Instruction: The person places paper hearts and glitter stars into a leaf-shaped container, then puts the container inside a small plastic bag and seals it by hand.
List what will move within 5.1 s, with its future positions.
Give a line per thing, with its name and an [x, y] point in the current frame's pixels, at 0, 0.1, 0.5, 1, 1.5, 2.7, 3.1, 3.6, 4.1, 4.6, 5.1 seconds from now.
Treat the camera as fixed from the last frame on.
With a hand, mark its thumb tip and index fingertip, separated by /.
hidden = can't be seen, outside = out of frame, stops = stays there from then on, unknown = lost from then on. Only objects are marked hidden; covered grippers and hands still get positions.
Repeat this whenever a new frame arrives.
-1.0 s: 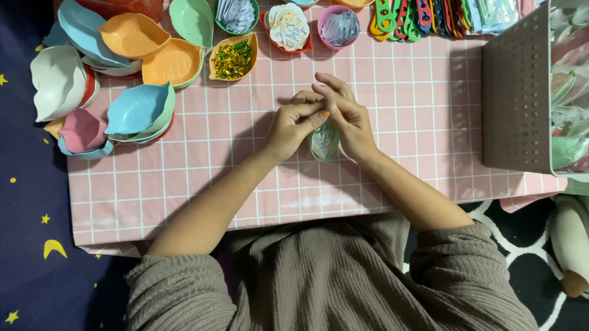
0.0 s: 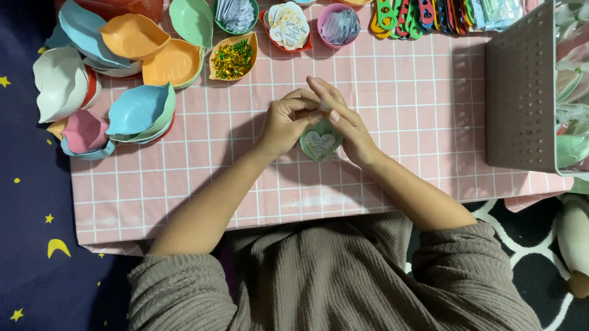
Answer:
green leaf-shaped dish with paper heart in clear plastic bag: [320, 139] [316, 141] [294, 152] [300, 148] [313, 132] [309, 138] [305, 140] [311, 135] [309, 142] [310, 140] [313, 139]
left hand: [327, 113]/[327, 108] [324, 112]/[324, 110] [312, 123]/[314, 130] [314, 119]/[317, 124] [321, 105]/[320, 98] [321, 108]/[310, 94] [319, 115]/[313, 97] [322, 113]/[318, 91] [317, 117]/[314, 100] [320, 115]/[314, 96] [321, 110]/[327, 103]
right hand: [328, 112]/[310, 82] [345, 103]/[329, 65] [331, 100]/[318, 96] [322, 103]/[320, 101] [335, 95]/[341, 80] [319, 118]/[323, 90] [319, 120]/[319, 112] [326, 114]/[331, 109] [322, 118]/[326, 114] [323, 116]/[326, 112] [327, 110]/[327, 107]

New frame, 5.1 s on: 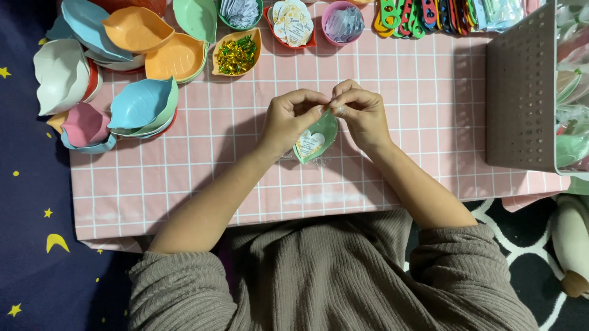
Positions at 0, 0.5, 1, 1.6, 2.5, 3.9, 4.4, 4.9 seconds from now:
green leaf-shaped dish with paper heart in clear plastic bag: [316, 136] [316, 134] [319, 134] [308, 147] [315, 132] [319, 138] [318, 145] [312, 127]
left hand: [324, 108]/[330, 100] [321, 107]/[334, 110] [327, 104]/[331, 101] [324, 119]/[328, 110] [331, 109]/[331, 98] [332, 112]/[328, 108] [330, 114]/[327, 112] [316, 91]/[310, 86]
right hand: [330, 108]/[330, 104] [331, 109]/[334, 106] [333, 108]/[335, 105] [332, 120]/[334, 116] [334, 107]/[336, 105] [332, 99]/[326, 95] [329, 99]/[335, 83] [313, 120]/[318, 76]

